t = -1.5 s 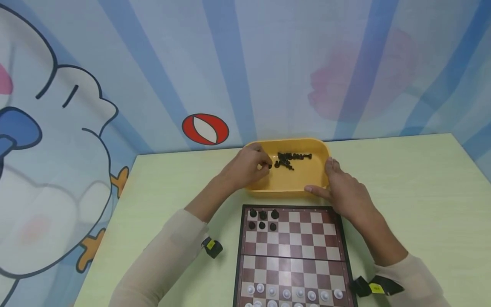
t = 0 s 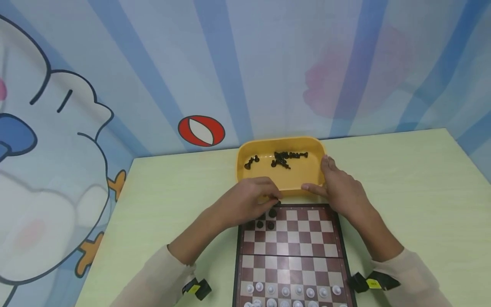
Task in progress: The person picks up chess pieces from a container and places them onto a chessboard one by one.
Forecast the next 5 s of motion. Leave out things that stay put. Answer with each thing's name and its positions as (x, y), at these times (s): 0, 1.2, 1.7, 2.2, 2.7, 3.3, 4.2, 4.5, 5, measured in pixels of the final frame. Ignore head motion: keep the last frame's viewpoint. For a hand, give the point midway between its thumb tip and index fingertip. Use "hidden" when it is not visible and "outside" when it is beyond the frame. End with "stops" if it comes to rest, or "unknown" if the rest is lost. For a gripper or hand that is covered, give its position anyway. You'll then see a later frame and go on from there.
black chess pawn: (278, 203) (282, 225) stops
left hand: (277, 198) (281, 218) (284, 219) (284, 220) (283, 220) (278, 199) (262, 163) (257, 157) (253, 156)

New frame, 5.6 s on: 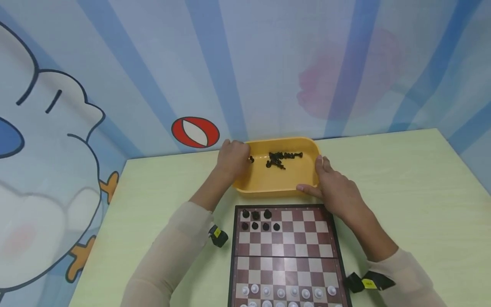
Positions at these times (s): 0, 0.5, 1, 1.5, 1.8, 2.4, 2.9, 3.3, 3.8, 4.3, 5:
tall black chess piece: hidden hidden hidden (255, 158) (264, 163) (277, 185) (280, 198) (280, 202) (277, 211) stops
left hand: (244, 159) (249, 160) (246, 157) (256, 158) (264, 165) (274, 181) (278, 191) (280, 196) (280, 204) (278, 209) (277, 210)

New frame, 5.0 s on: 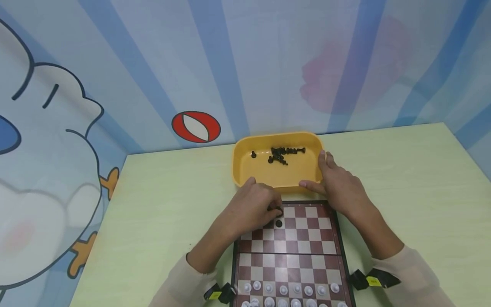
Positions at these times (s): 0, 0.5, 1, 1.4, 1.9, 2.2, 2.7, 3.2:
left hand: (279, 207) (279, 206) (279, 206) (275, 193) (266, 164) (264, 155) (267, 154) (267, 158)

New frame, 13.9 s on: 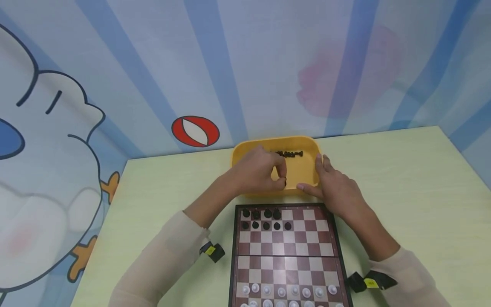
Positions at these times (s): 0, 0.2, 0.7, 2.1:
tall black chess piece: (285, 182) (287, 183) (290, 200) hidden
left hand: (279, 178) (281, 179) (285, 194) unknown

